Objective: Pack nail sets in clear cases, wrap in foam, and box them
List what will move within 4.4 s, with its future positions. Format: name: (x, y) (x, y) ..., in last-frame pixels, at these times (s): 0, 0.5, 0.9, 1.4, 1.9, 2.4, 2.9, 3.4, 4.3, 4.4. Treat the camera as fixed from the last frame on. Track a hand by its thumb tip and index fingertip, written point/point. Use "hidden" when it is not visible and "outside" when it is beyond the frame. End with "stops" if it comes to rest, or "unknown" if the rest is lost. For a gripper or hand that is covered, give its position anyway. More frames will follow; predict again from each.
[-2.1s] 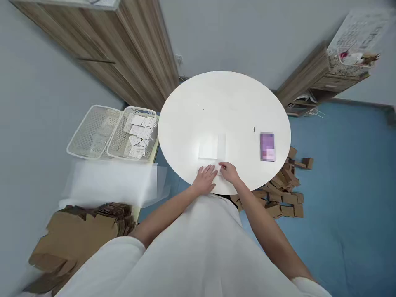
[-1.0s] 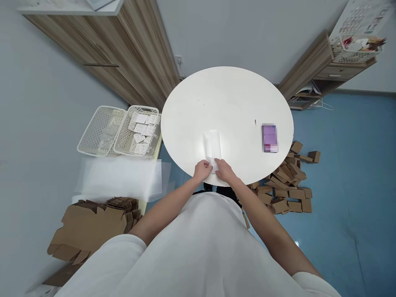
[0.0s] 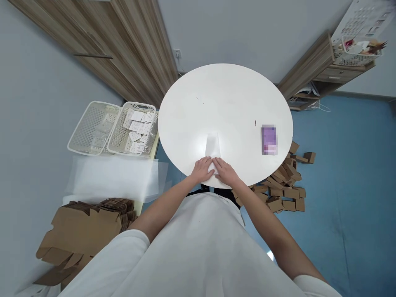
white foam wrap bundle: (213, 153) (213, 159) (212, 156) (213, 157) (197, 146) (172, 126) stops
brown cardboard mailer box: (80, 233) (80, 233) (80, 233) (80, 233) (80, 233) (80, 233) (80, 233) (80, 233) (80, 233) (94, 229)
left hand: (214, 170)/(216, 161) (212, 170)/(211, 166) (211, 162)/(206, 160) (207, 164)/(202, 159) (195, 155)/(188, 146) (169, 137)/(165, 126) (170, 139)/(162, 126) (175, 156)/(164, 144) (103, 235)/(94, 230) (96, 246)/(83, 244)
right hand: (217, 176)/(213, 161) (217, 168)/(217, 169) (215, 155)/(218, 157) (217, 169)/(218, 160) (198, 158)/(201, 148) (169, 135)/(175, 126) (169, 137)/(179, 125) (183, 155)/(190, 141) (126, 220)/(125, 206) (119, 221)/(117, 207)

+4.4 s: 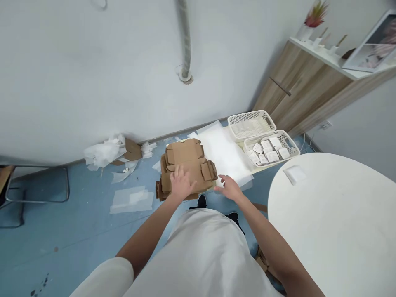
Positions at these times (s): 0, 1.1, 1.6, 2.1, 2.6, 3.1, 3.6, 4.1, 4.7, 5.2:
brown cardboard mailer box: (189, 165) (191, 166) (196, 163) (251, 167) (319, 237) (313, 254) (320, 244) (321, 242) (317, 237) (318, 235)
left hand: (195, 182)/(191, 171) (186, 193)/(180, 177) (190, 190)/(191, 177) (222, 182)/(220, 171) (285, 225)/(283, 221) (301, 241)/(300, 228) (304, 225)/(301, 214) (299, 242)/(311, 242) (314, 244)/(336, 233) (309, 241)/(333, 238)
right hand: (215, 187)/(218, 176) (212, 170)/(210, 169) (210, 168)/(214, 163) (284, 202)/(286, 194) outside outside outside (375, 291)/(381, 295) (371, 272)/(357, 261) (349, 270)/(377, 268)

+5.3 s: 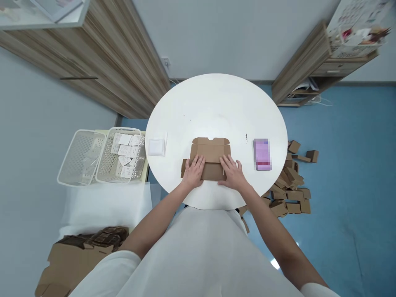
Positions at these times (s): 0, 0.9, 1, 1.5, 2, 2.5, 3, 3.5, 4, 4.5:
brown cardboard mailer box: (210, 159) (201, 171) (203, 172) (199, 175) (197, 175) (201, 176) (203, 174) (203, 173) (211, 163) (216, 156)
left hand: (202, 179)/(207, 160) (183, 182)/(184, 174) (187, 185)/(187, 175) (183, 185)/(184, 178) (192, 197)/(189, 171) (194, 197)/(190, 170) (197, 199)/(192, 172) (192, 197)/(183, 179) (198, 181)/(195, 172) (206, 181)/(200, 169)
right hand: (219, 182)/(220, 159) (209, 193)/(212, 170) (208, 193)/(212, 170) (204, 200)/(209, 172) (204, 199)/(209, 172) (215, 192)/(219, 178) (217, 187)/(218, 184) (216, 189)/(224, 181) (224, 183)/(225, 176) (229, 178)/(231, 171)

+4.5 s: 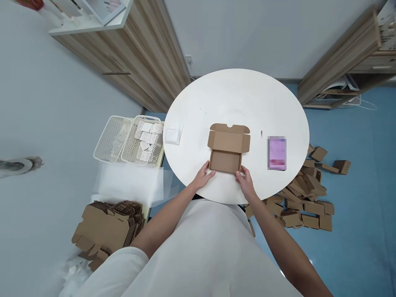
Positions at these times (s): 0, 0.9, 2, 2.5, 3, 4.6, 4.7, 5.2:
white foam wrap bundle: (173, 134) (174, 136) (216, 156) (224, 162) (224, 162) hidden hidden hidden
brown cardboard mailer box: (227, 149) (228, 146) (228, 146) (228, 146) (228, 149) (224, 172) stops
left hand: (215, 172)/(210, 161) (172, 142)/(169, 136) (208, 162)/(208, 155) (219, 167)/(221, 167) (206, 141)/(208, 142) (212, 172)/(211, 173) (213, 171)/(211, 168) (212, 171)/(209, 162)
right hand: (238, 173)/(241, 167) (176, 140)/(184, 137) (222, 164)/(226, 159) (228, 172)/(227, 162) (252, 145)/(247, 144) (242, 171)/(239, 172) (241, 170)/(239, 175) (243, 168)/(244, 180)

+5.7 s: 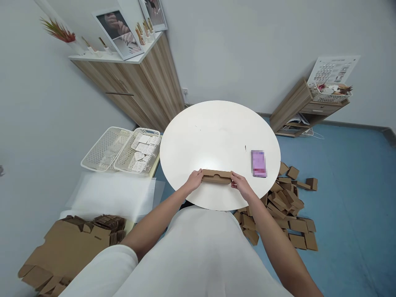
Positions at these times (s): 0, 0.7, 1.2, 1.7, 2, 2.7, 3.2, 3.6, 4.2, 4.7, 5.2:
brown cardboard mailer box: (217, 177) (216, 177) (213, 179) (211, 184) (213, 182) (312, 210) hidden hidden hidden hidden hidden
left hand: (203, 173)/(205, 177) (201, 180)/(203, 171) (199, 183)/(199, 174) (201, 181)/(199, 174) (202, 180)/(204, 172) (294, 206)/(289, 198) (293, 200)/(289, 190) (233, 183)/(231, 177) (144, 210)/(147, 202) (125, 194)/(129, 187) (125, 156)/(126, 152)
right hand: (231, 176)/(229, 172) (230, 183)/(229, 173) (226, 186)/(230, 179) (225, 184)/(229, 180) (225, 184)/(227, 177) (320, 229)/(327, 224) (314, 214)/(315, 208) (266, 185)/(263, 179) (177, 191)/(176, 186) (149, 174)/(148, 171) (138, 151)/(138, 145)

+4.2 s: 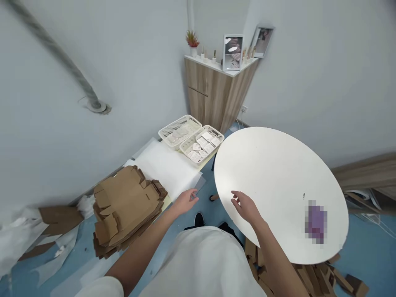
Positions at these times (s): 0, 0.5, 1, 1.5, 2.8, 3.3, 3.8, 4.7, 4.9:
red press-on nail set: hidden hidden (205, 133) (205, 136) (207, 182) (253, 204) (283, 209) (279, 198) (273, 194)
left hand: (199, 199)/(199, 192) (190, 175)/(190, 171) (195, 143)/(194, 141) (203, 143)/(202, 138) (205, 178)/(205, 176) (248, 187)/(248, 187) (275, 205)/(271, 205) (269, 189)/(268, 189) (268, 187)/(263, 190)
right hand: (234, 200)/(231, 193) (213, 170)/(210, 166) (203, 144)/(204, 139) (205, 142)/(207, 139) (216, 181)/(216, 175) (262, 207)/(258, 208) (289, 216)/(284, 218) (282, 194)/(279, 188) (275, 186)/(273, 181)

